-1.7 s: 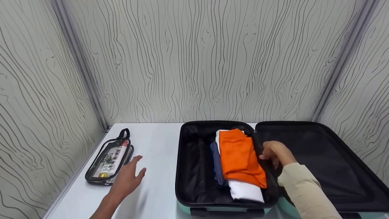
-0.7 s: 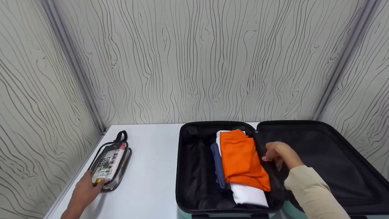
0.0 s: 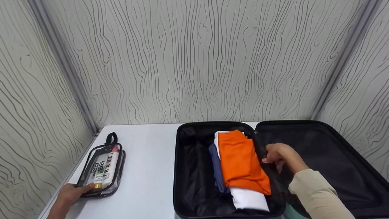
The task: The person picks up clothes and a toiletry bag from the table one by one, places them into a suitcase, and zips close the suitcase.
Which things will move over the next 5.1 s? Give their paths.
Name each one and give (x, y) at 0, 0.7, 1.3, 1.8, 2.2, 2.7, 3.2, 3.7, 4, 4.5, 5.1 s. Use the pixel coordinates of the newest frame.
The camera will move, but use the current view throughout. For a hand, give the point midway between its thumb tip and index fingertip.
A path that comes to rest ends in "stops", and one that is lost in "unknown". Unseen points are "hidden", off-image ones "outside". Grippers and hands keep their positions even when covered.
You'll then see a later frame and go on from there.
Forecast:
clear toiletry bag with black trim: (102, 169) (104, 167) (106, 162) (111, 163) (119, 161) (126, 160) (137, 158) (152, 156) (165, 156) (185, 157) (207, 164)
left hand: (93, 193) (97, 182) (98, 176) (104, 177) (111, 175) (119, 174) (129, 173) (143, 172) (155, 171) (176, 171) (200, 174)

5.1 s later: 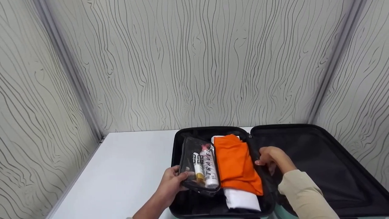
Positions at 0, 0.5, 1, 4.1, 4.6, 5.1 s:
clear toiletry bag with black trim: (200, 165) (199, 168) (201, 171) (196, 174) stops
left hand: (194, 175) (196, 178) (193, 175) (178, 199) stops

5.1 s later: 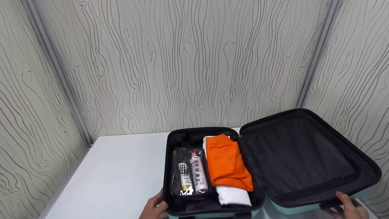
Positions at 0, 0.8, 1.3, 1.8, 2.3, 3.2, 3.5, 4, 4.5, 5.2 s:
mint green hard-shell suitcase: hidden (257, 162) (257, 159) (256, 156) (255, 155) (250, 152) (246, 151) (239, 151) (225, 153) (224, 155)

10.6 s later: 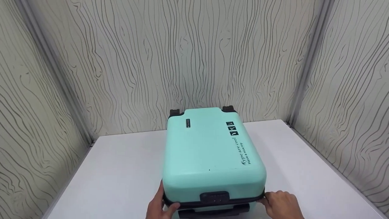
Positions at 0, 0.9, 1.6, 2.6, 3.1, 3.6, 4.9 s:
left hand: (177, 191) (181, 197) (178, 194) (171, 193) (171, 195) (168, 202) unknown
right hand: (267, 208) outside outside outside outside unknown

